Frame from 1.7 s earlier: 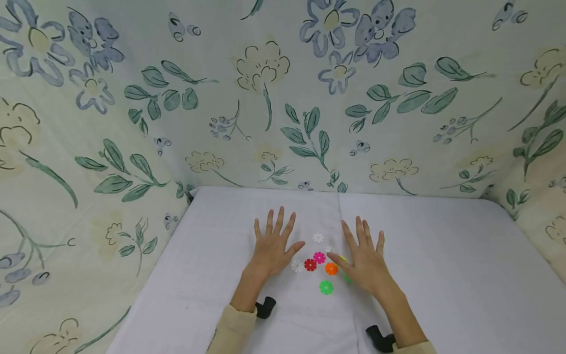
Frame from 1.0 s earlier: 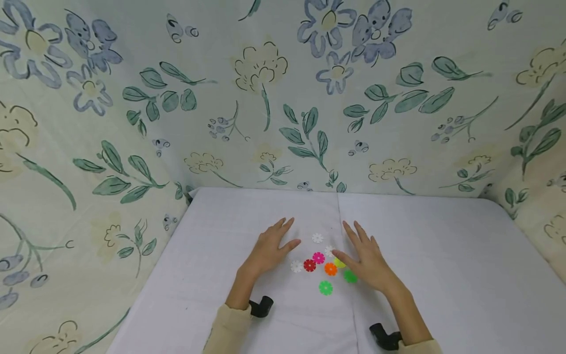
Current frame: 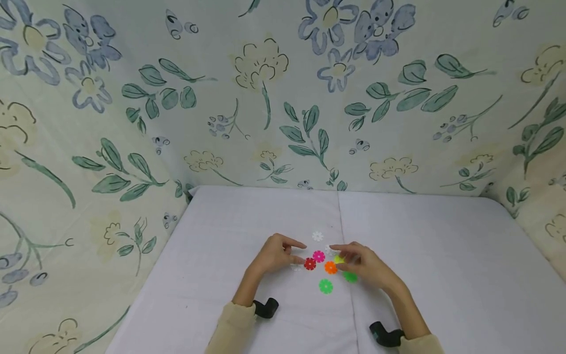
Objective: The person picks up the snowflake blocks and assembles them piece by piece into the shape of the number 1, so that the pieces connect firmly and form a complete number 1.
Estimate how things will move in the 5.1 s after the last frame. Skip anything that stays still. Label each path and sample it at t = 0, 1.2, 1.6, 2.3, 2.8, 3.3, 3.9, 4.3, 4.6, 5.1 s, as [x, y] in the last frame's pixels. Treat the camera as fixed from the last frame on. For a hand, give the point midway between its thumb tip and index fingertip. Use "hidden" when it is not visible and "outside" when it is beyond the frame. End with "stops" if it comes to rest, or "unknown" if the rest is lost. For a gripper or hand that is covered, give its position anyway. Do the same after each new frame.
red snowflake block: [310, 264] [313, 265] [314, 267] [315, 264] [310, 252] [315, 251] [316, 245] [317, 242] stops
orange snowflake block: [331, 267] [331, 267] [332, 266] [335, 266] [331, 255] [328, 248] [327, 245] [326, 241] stops
left hand: [310, 256] [317, 266] [318, 268] [317, 264] [312, 251] [320, 249] [322, 247] [321, 245] stops
right hand: [338, 258] [335, 268] [337, 267] [338, 267] [337, 253] [334, 249] [334, 247] [333, 245] stops

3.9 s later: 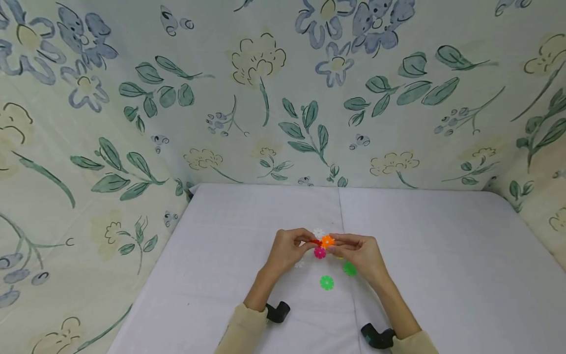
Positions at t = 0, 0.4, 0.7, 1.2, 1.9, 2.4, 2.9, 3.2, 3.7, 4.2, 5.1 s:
red snowflake block: [316, 242] [317, 239] [317, 239] [316, 237] [310, 241] [308, 240] [298, 236] [297, 237] [298, 238] [300, 239] [303, 237]
orange snowflake block: [327, 242] [326, 238] [326, 238] [324, 237] [321, 238] [317, 238] [308, 234] [307, 235] [308, 236] [310, 238] [315, 240]
yellow snowflake block: [340, 256] [340, 256] [340, 256] [340, 256] [340, 256] [340, 256] [340, 256] [340, 256] [340, 254] [341, 248] [326, 240]
left hand: [322, 244] [321, 242] [322, 241] [321, 240] [325, 239] [323, 239] [314, 236] [313, 236] [313, 237] [315, 240] [320, 241]
right hand: [334, 244] [333, 242] [333, 241] [331, 240] [330, 241] [332, 239] [348, 239] [346, 248] [345, 255] [347, 248] [333, 242]

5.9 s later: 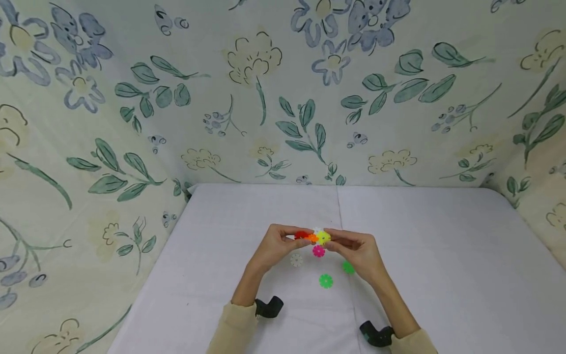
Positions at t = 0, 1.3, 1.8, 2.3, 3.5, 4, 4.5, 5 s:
red snowflake block: [301, 235] [302, 239] [301, 238] [300, 235] [299, 236] [289, 234] [286, 233] [285, 234]
orange snowflake block: [312, 238] [313, 243] [312, 241] [312, 239] [308, 235] [299, 233] [296, 233] [294, 233]
yellow snowflake block: [323, 237] [322, 242] [321, 240] [321, 238] [319, 237] [310, 234] [306, 234] [304, 234]
right hand: [331, 240] [329, 243] [328, 242] [328, 240] [328, 239] [335, 233] [329, 246] [325, 252]

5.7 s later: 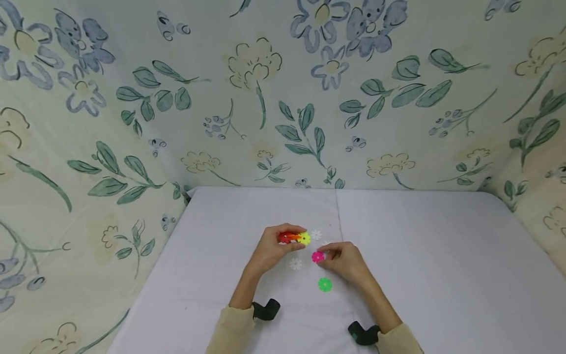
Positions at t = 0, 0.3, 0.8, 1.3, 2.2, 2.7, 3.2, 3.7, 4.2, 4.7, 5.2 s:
pink snowflake block: [317, 257] [318, 259] [314, 257] [319, 238] [317, 237] [317, 238] [315, 235] [314, 236] stops
right hand: [323, 259] [324, 260] [319, 258] [325, 241] [324, 239] [324, 240] [321, 238] stops

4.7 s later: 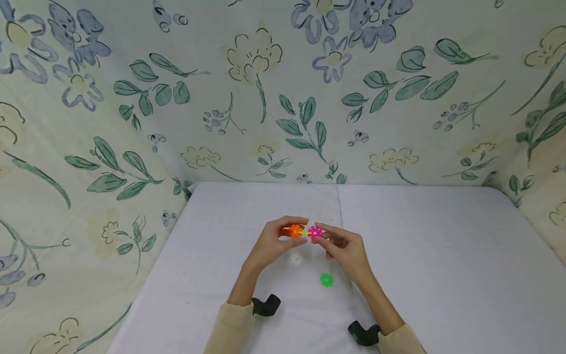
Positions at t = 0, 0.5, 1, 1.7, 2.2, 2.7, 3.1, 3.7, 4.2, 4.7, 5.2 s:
red snowflake block: [286, 231] [284, 233] [285, 236] [268, 232] [267, 233] [267, 233] [268, 234] stops
orange snowflake block: [295, 231] [293, 234] [293, 237] [274, 233] [272, 233] [272, 234] [274, 235] stops
yellow snowflake block: [305, 232] [302, 234] [302, 236] [283, 231] [281, 232] [281, 233] [282, 234] [285, 234] stops
pink snowflake block: [315, 233] [312, 233] [313, 236] [294, 230] [291, 231] [292, 233] [292, 234] [294, 235] [295, 236] stops
white snowflake block: [296, 259] [296, 259] [296, 259] [296, 259] [296, 259] [296, 259] [297, 260] [296, 262] [296, 266] [305, 253] [311, 242]
left hand: [312, 231] [317, 234] [317, 237] [299, 232] [296, 233] [296, 234] [297, 235] [300, 237] stops
right hand: [322, 233] [319, 236] [319, 236] [310, 245] [305, 256] [302, 260] [300, 262] [301, 265] [303, 265] [311, 250] [319, 240]

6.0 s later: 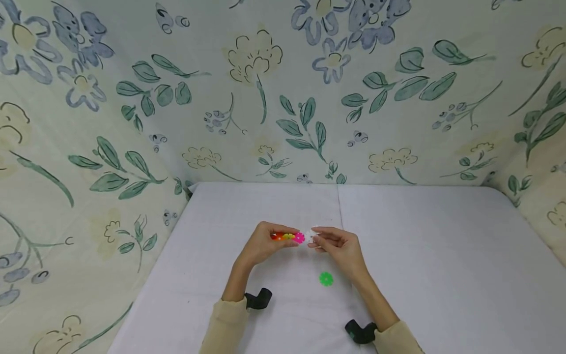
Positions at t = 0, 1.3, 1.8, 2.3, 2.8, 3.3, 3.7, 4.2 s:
right hand: [318, 236] [318, 235] [319, 234] [320, 232] [318, 235] [335, 231] [335, 237] [333, 241]

